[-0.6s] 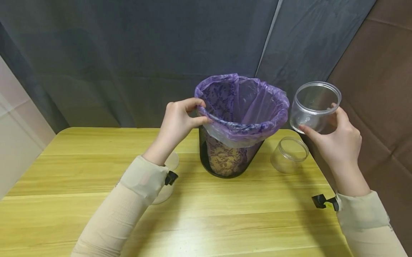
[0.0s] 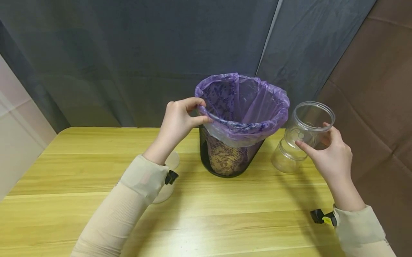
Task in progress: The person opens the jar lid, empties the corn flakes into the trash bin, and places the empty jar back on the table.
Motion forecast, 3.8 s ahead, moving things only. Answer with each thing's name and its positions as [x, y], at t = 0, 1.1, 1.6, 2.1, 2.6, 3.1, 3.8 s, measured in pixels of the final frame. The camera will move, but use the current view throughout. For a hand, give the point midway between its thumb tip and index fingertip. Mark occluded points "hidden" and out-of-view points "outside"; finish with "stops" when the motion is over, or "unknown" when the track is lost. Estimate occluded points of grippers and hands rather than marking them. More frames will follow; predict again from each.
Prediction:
clear plastic jar: [308, 128] [296, 153] [285, 166] [282, 170] [282, 172] stops
right hand: [301, 133] [288, 161] [279, 169] [276, 174] [275, 178] stops

